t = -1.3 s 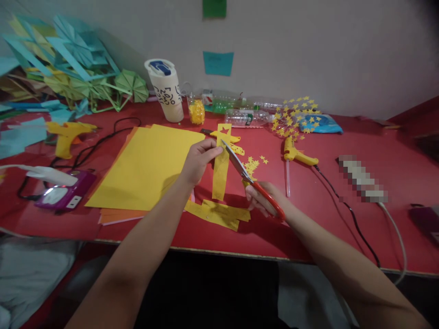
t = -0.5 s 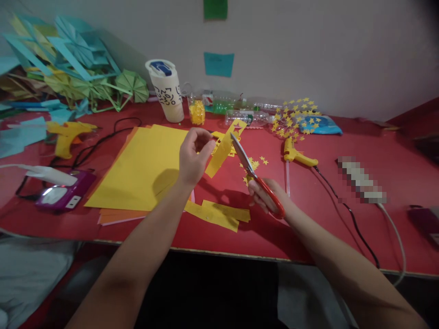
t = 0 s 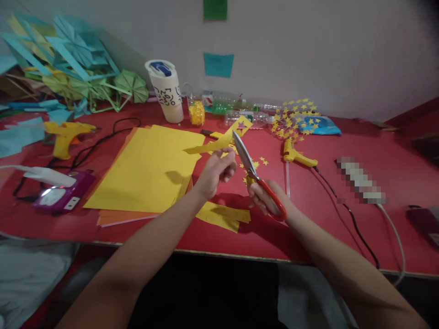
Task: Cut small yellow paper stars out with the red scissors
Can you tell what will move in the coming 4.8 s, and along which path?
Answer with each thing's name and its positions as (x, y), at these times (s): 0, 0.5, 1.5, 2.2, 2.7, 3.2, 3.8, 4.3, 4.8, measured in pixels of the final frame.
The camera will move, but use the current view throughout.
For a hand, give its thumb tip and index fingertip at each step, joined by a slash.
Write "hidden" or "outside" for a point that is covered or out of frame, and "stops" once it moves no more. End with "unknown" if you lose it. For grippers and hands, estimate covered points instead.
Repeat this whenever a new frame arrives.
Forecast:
red-handled scissors: (257, 179) (251, 182) (251, 182) (251, 186) (252, 187) (252, 186) (251, 183) stops
yellow paper strip with star cutouts: (221, 142) (207, 147) (189, 140) (191, 132) (198, 132) (195, 131) (191, 141) (197, 148) (199, 152)
left hand: (234, 150)/(233, 157) (217, 142)/(218, 162) (217, 148)/(215, 159) (213, 152)/(210, 159) (213, 153)/(209, 159) (212, 153)/(209, 158) (218, 148)/(216, 160) (219, 147)/(219, 161) (221, 147)/(220, 162)
right hand: (245, 183)/(253, 196) (239, 191)/(252, 199) (241, 190)/(252, 201) (238, 195)/(253, 203) (238, 196)/(253, 204) (237, 197)/(252, 203) (245, 192)/(250, 203) (243, 189)/(247, 203) (238, 188)/(247, 202)

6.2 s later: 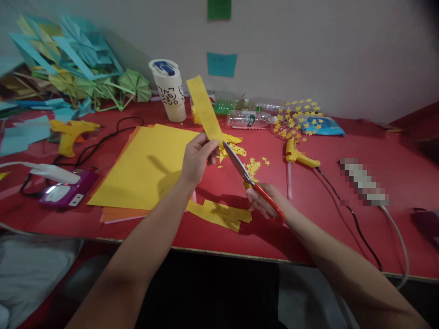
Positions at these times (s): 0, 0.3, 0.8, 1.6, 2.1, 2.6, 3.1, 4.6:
yellow paper strip with star cutouts: (208, 116) (212, 116) (215, 124) (218, 120) (224, 117) (221, 118) (216, 114) (213, 116)
left hand: (216, 141)/(216, 147) (217, 142)/(216, 149) (217, 143)/(216, 149) (215, 143)/(212, 151) (214, 143)/(206, 153) (213, 143)/(205, 153) (216, 145)/(214, 151) (221, 146)/(218, 152)

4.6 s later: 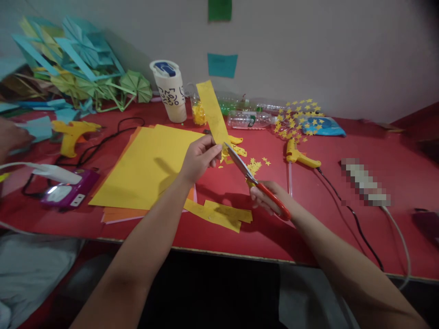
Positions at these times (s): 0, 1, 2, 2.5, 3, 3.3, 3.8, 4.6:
yellow paper strip with star cutouts: (214, 117) (223, 125) (215, 122) (215, 124) (217, 124) (218, 117) (229, 132) (226, 126)

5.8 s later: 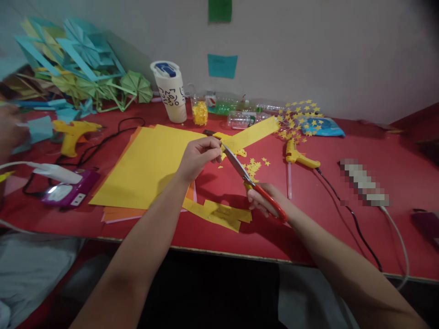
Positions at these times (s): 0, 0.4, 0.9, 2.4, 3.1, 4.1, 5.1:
yellow paper strip with star cutouts: (250, 136) (248, 137) (250, 145) (252, 158) (248, 158) (228, 137) (229, 142)

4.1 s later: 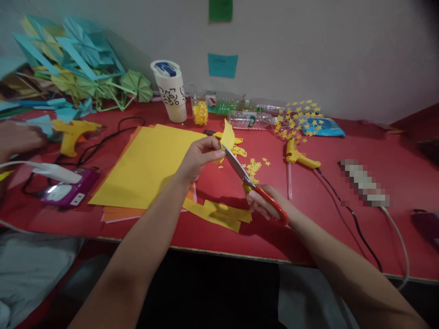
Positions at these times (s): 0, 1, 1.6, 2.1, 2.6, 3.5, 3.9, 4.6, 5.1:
red-handled scissors: (252, 185) (251, 185) (252, 184) (265, 170) (275, 163) (270, 168) (273, 166) (256, 180) (254, 181)
yellow paper strip with star cutouts: (228, 137) (229, 142) (220, 159) (229, 162) (239, 165) (246, 168) (252, 171) (222, 149) (223, 148)
small yellow paper star: hidden hidden (222, 151) (246, 182) hidden hidden hidden hidden hidden
left hand: (225, 154)/(217, 154) (226, 156)/(217, 156) (225, 155)/(218, 155) (244, 184)/(241, 187) (240, 176)/(233, 179) (235, 163)/(239, 156) (249, 174)/(241, 178) (218, 147)/(214, 151) (220, 148)/(216, 152)
right hand: (242, 192)/(252, 204) (242, 193)/(254, 206) (240, 194)/(254, 203) (248, 183)/(251, 184) (261, 175)/(264, 178) (254, 180)/(258, 181) (254, 175)/(259, 182) (244, 190)/(254, 196) (242, 191)/(253, 197)

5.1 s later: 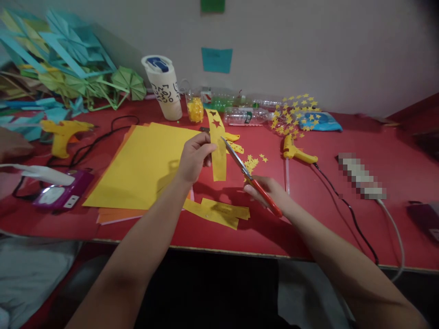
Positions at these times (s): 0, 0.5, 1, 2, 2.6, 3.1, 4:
yellow paper strip with star cutouts: (218, 145) (217, 146) (217, 148) (216, 149) (220, 152) (227, 148) (230, 150)
left hand: (215, 145)/(211, 150) (217, 144)/(215, 148) (218, 144)/(216, 147) (217, 145)/(216, 148) (215, 142)/(210, 148) (220, 145)/(218, 153) (223, 147)/(215, 159)

